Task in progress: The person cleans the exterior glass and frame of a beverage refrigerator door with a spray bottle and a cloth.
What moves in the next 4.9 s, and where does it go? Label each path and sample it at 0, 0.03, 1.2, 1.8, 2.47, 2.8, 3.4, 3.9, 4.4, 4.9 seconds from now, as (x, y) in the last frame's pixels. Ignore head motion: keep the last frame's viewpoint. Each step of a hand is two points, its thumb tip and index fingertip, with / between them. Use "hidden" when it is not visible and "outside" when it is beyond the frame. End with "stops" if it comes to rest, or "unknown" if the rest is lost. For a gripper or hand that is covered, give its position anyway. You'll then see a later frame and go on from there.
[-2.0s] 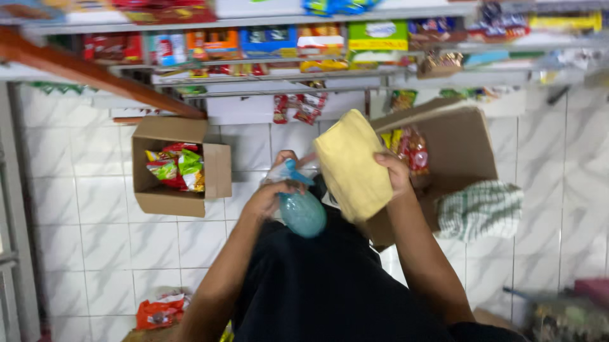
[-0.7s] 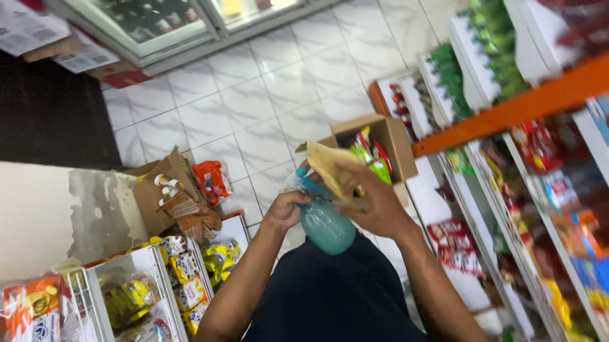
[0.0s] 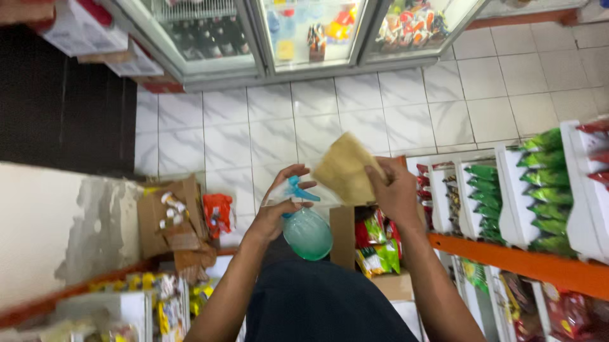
teal spray bottle: (304, 225) (302, 219) (407, 39) outside outside outside outside outside outside outside
yellow cleaning cloth: (348, 171) (349, 161) (467, 10) outside outside outside outside outside outside outside
left hand: (297, 208)/(303, 169) (296, 202)/(303, 163) (427, 25)/(440, 14) outside outside outside outside outside outside outside
right hand: (367, 165)/(371, 158) (365, 161)/(369, 154) (486, 15)/outside outside outside outside outside outside outside unknown

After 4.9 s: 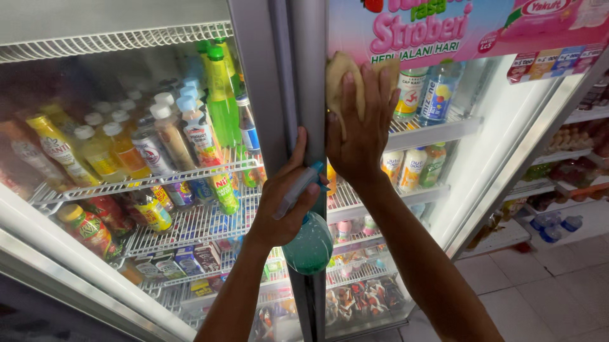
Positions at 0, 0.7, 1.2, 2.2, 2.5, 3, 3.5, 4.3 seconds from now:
teal spray bottle: (305, 231) (335, 224) (355, 221) (360, 221) (359, 222) (371, 215) (393, 213) (435, 218)
yellow cleaning cloth: (360, 89) (407, 71) (483, 79) (521, 113) (404, 101) (498, 83) (481, 84) (536, 112)
left hand: (315, 186)/(321, 184) (347, 187)/(345, 182) (363, 187)/(362, 180) (363, 185)/(366, 180) (363, 187)/(367, 183) (382, 184)/(374, 172) (404, 180)/(393, 168) (446, 186)/(434, 179)
right hand: (337, 121)/(349, 88) (382, 103)/(400, 71) (470, 104)/(476, 78) (518, 121)/(530, 119) (382, 120)/(392, 102) (474, 95)/(491, 69) (475, 105)/(464, 87) (504, 125)/(532, 101)

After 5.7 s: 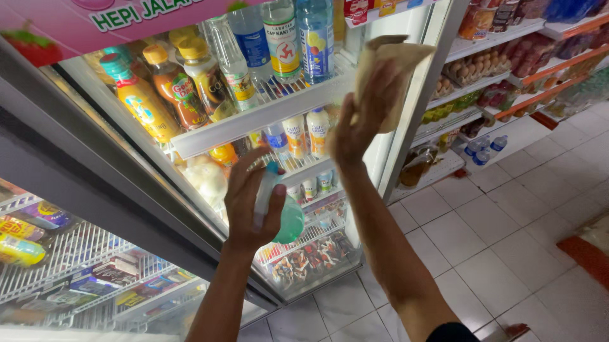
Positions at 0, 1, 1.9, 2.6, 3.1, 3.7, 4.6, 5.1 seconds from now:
teal spray bottle: (283, 213) (283, 216) (178, 298) (177, 304) (181, 301) (195, 285) (313, 229) (234, 280)
yellow cleaning cloth: (388, 81) (414, 77) (250, 159) (274, 150) (245, 189) (166, 140) (419, 123) (215, 188)
left hand: (281, 183)/(278, 175) (278, 187)/(278, 176) (157, 265)/(164, 251) (168, 265)/(172, 254) (171, 265)/(176, 254) (180, 259)/(183, 241) (318, 201)/(312, 188) (214, 270)/(212, 255)
right hand: (349, 100)/(378, 72) (396, 101)/(403, 84) (242, 169)/(221, 166) (270, 172)/(258, 156) (243, 204)/(218, 200) (149, 169)/(116, 146) (384, 136)/(396, 114) (204, 218)/(184, 207)

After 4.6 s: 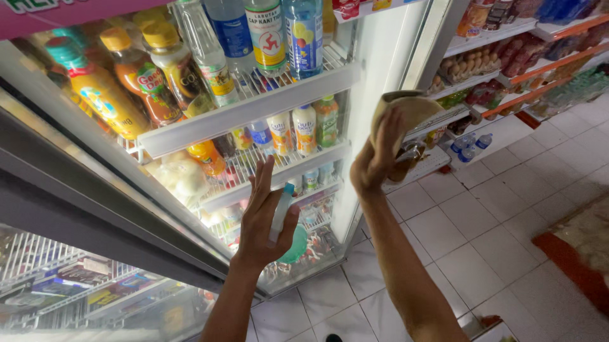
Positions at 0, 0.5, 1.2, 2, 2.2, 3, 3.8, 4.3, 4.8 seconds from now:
teal spray bottle: (290, 234) (202, 290) (178, 308) (216, 282) (250, 270) (277, 247) (210, 292) (239, 290) (264, 271)
yellow cleaning cloth: (405, 122) (182, 188) (218, 181) (215, 195) (254, 177) (299, 145) (249, 182) (272, 203) (353, 186)
left hand: (296, 204)/(290, 189) (178, 281)/(178, 263) (160, 282)/(169, 269) (217, 267)/(214, 250) (252, 252)/(248, 236) (273, 227)/(272, 217) (192, 288)/(196, 273) (238, 274)/(238, 262) (263, 251)/(263, 241)
right hand: (369, 133)/(382, 111) (169, 222)/(145, 210) (202, 209)/(197, 181) (203, 215)/(183, 209) (242, 194)/(231, 190) (288, 166)/(276, 162) (233, 205)/(222, 185) (267, 220)/(249, 217) (344, 188)/(358, 171)

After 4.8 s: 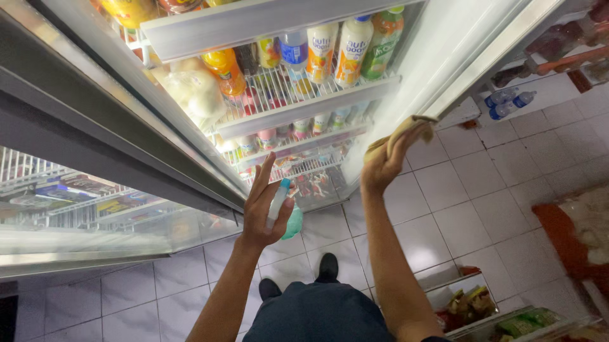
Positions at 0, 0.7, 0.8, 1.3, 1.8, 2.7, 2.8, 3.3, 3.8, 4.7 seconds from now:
teal spray bottle: (288, 216) (301, 219) (302, 217) (270, 232) (240, 247) (276, 239) (287, 239) (323, 221) (335, 221) (313, 222)
yellow cleaning cloth: (402, 138) (397, 118) (417, 112) (357, 138) (284, 181) (338, 161) (372, 149) (414, 184) (426, 190) (402, 138)
left hand: (291, 195)/(291, 183) (301, 201)/(301, 188) (302, 200)/(302, 188) (266, 214)/(267, 205) (234, 232)/(234, 220) (268, 222)/(270, 211) (281, 222)/(283, 211) (332, 189)/(332, 187) (358, 192)/(354, 190) (310, 198)/(313, 193)
right hand: (391, 137)/(414, 120) (387, 129)/(377, 117) (401, 126)/(404, 105) (329, 153)/(348, 132) (285, 194)/(261, 187) (334, 169)/(319, 163) (377, 156)/(364, 142) (443, 187)/(430, 172) (463, 198)/(441, 175) (389, 143)/(402, 127)

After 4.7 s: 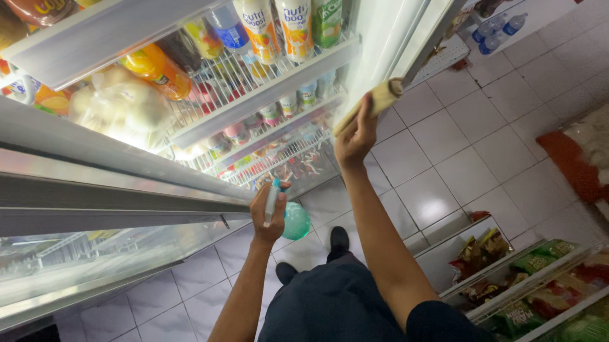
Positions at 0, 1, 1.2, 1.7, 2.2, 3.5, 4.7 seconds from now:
teal spray bottle: (290, 216) (238, 252) (222, 254) (195, 263) (184, 261) (242, 252) (288, 224)
yellow cleaning cloth: (369, 106) (226, 193) (262, 174) (224, 179) (207, 164) (281, 173) (369, 132)
left hand: (282, 191)/(285, 186) (218, 232)/(222, 224) (200, 237)/(204, 227) (179, 247)/(184, 237) (170, 245)/(173, 232) (236, 232)/(238, 222) (282, 206)/(280, 200)
right hand: (357, 115)/(367, 94) (226, 205)/(215, 199) (268, 170)/(266, 158) (205, 198)/(222, 175) (215, 183)/(226, 163) (278, 165)/(279, 158) (363, 130)/(374, 123)

